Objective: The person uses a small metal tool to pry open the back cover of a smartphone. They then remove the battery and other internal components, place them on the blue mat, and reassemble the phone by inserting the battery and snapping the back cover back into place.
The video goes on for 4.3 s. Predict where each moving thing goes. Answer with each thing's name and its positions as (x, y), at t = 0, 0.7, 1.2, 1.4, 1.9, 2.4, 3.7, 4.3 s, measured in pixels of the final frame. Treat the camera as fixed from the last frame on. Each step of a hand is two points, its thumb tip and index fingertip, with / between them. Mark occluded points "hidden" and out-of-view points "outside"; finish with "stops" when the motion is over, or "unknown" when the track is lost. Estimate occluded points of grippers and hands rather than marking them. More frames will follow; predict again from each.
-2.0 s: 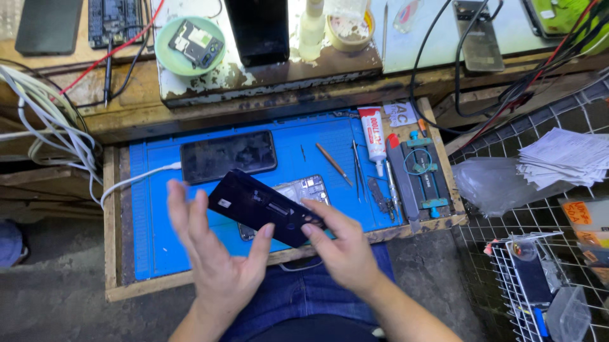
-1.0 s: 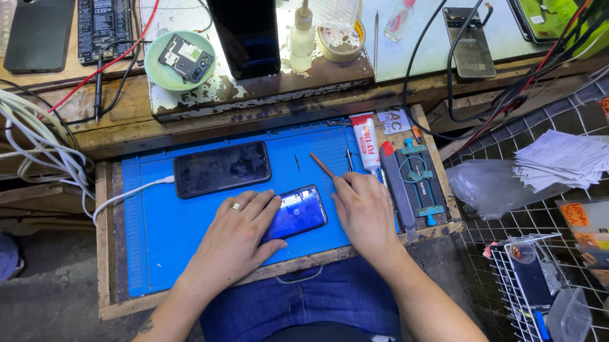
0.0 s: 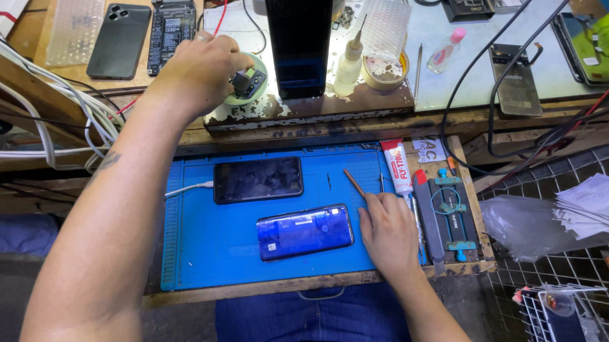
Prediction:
blue phone back cover: (304, 232) (304, 232) (304, 232) (304, 232) (304, 239) (390, 203) (382, 215) (380, 215)
black motherboard cover plate: (245, 81) (199, 74) (258, 152) (285, 192) (255, 234) (321, 230) (336, 228) (337, 228)
opened smartphone body: (290, 287) (290, 287) (290, 287) (290, 287) (290, 287) (290, 287) (319, 235) (321, 232)
left hand: (223, 86)/(248, 65) (188, 68)/(207, 70) (245, 147)/(250, 154) (273, 193)/(269, 194) (239, 241)/(240, 240) (317, 257)/(317, 242) (339, 260)/(340, 226) (341, 260)/(340, 227)
right hand: (361, 210)/(366, 195) (359, 210)/(365, 195) (362, 210)/(368, 195) (344, 232)/(349, 206) (336, 262)/(327, 214) (396, 238)/(423, 212) (387, 253)/(413, 226) (387, 253)/(414, 226)

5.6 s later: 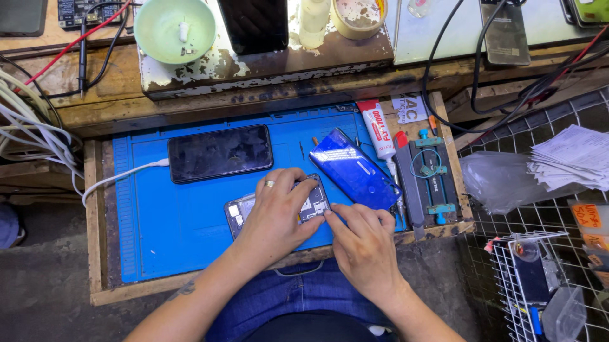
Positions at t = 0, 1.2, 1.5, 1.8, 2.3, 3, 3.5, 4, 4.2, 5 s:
opened smartphone body: (276, 206) (278, 203) (276, 204) (279, 204) (280, 203) (282, 207) (283, 206) (285, 201) (287, 199) (290, 196)
left hand: (319, 222)/(316, 182) (315, 227)/(314, 187) (307, 230)/(308, 187) (306, 220)/(305, 188) (301, 219)/(300, 187) (309, 226)/(310, 194) stops

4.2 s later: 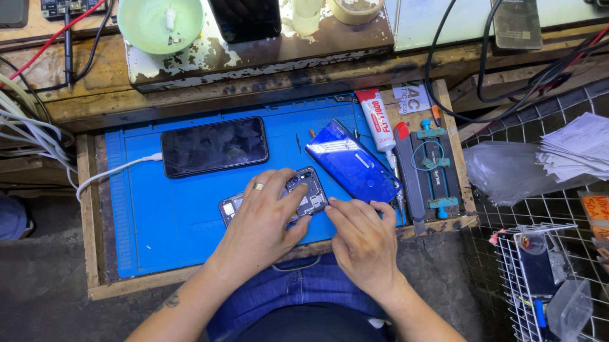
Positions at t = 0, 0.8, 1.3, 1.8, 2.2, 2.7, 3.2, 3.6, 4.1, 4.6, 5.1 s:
blue phone back cover: (352, 162) (352, 162) (352, 162) (352, 162) (352, 162) (342, 163) (335, 169) (343, 169) stops
opened smartphone body: (273, 200) (274, 200) (272, 201) (273, 201) (273, 201) (270, 204) stops
left hand: (305, 219)/(304, 189) (308, 219)/(305, 186) (309, 218)/(307, 180) (302, 220)/(298, 181) (300, 222)/(294, 190) (266, 219)/(259, 188) (286, 228)/(280, 193) (289, 228)/(281, 197) (293, 230)/(288, 222) (288, 233)/(292, 223) (287, 230)/(290, 219)
right hand: (340, 230)/(328, 208) (340, 230)/(325, 204) (338, 232)/(322, 200) (337, 232)/(318, 200) (337, 232)/(317, 202) (348, 208)/(355, 177) (339, 219)/(339, 189) (319, 228)/(306, 206) (311, 222)/(302, 205) (307, 226)/(308, 201) (305, 221)/(311, 199)

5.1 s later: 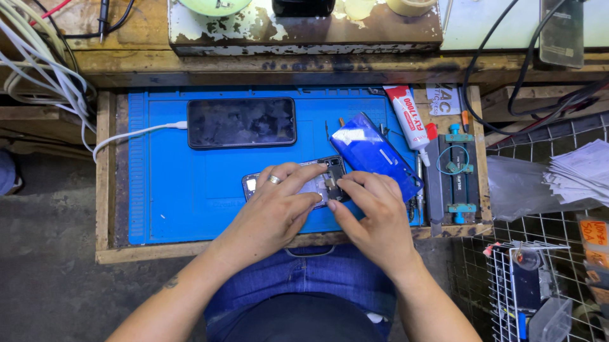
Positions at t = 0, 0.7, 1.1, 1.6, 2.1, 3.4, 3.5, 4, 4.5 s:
left hand: (313, 211)/(318, 200) (307, 230)/(310, 215) (305, 225)/(312, 206) (309, 213)/(305, 173) (320, 212)/(310, 163) (323, 205)/(317, 161) (324, 206)/(317, 161) (322, 211)/(310, 158) (288, 214)/(274, 162)
right hand: (332, 204)/(341, 183) (334, 203)/(340, 181) (330, 207)/(339, 184) (327, 207)/(334, 182) (331, 208)/(339, 183) (332, 196)/(339, 167) (332, 197)/(339, 167) (347, 194)/(355, 164) (373, 197)/(390, 157)

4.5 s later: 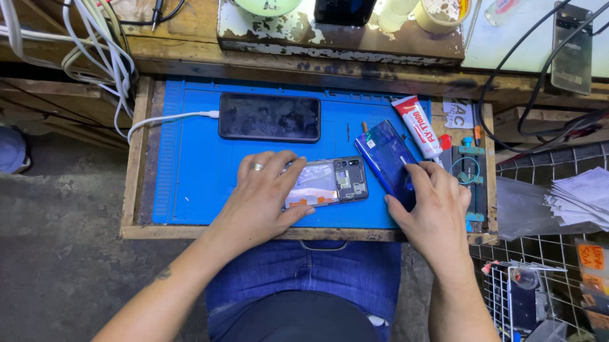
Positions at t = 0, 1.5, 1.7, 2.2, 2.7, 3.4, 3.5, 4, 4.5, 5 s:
blue phone back cover: (396, 171) (313, 184) (313, 185) (314, 185) (313, 186) (310, 195) (310, 193) (309, 190) (310, 188) (316, 186)
opened smartphone body: (315, 183) (282, 164) hidden hidden hidden hidden hidden hidden hidden hidden
left hand: (308, 210)/(301, 159) (275, 218)/(268, 166) (285, 219)/(280, 170) (305, 220)/(306, 158) (305, 207)/(312, 147) (301, 231)/(308, 154) (302, 227)/(307, 157) (304, 224)/(300, 166) (305, 219)/(297, 164) (305, 220)/(297, 161)
right hand: (388, 203)/(408, 166) (344, 207)/(320, 173) (343, 206)/(320, 173) (343, 209)/(319, 168) (342, 209)/(320, 164) (339, 218)/(312, 167) (339, 217)/(311, 168) (337, 216)/(311, 170) (338, 211)/(317, 165) (346, 209)/(332, 166)

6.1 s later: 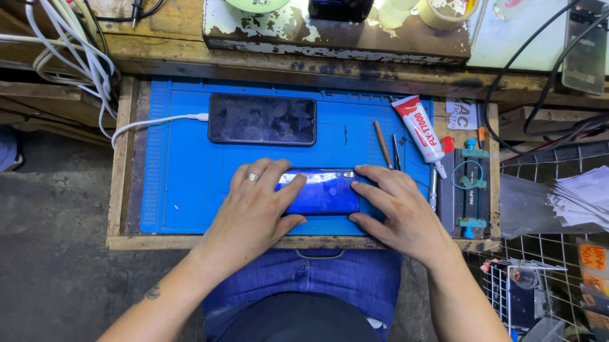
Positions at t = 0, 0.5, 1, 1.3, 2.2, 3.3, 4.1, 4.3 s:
blue phone back cover: (310, 192) (312, 193) (309, 192) (310, 189) (316, 181) (310, 202) (312, 209) (313, 209)
opened smartphone body: (310, 192) (312, 193) (309, 193) (310, 192) (316, 184) (310, 204) (312, 211) (313, 211)
left hand: (302, 223)/(303, 177) (299, 223)/(303, 180) (293, 219)/(298, 187) (299, 209)/(288, 190) (294, 202)/(302, 183) (176, 212)/(168, 204) (302, 241)/(291, 210) (308, 243)/(312, 204)
right hand: (355, 221)/(354, 185) (350, 222)/(355, 189) (347, 226)/(340, 203) (350, 209)/(345, 191) (361, 190)/(354, 174) (344, 223)/(340, 211) (345, 233)/(338, 218) (346, 237)/(336, 221)

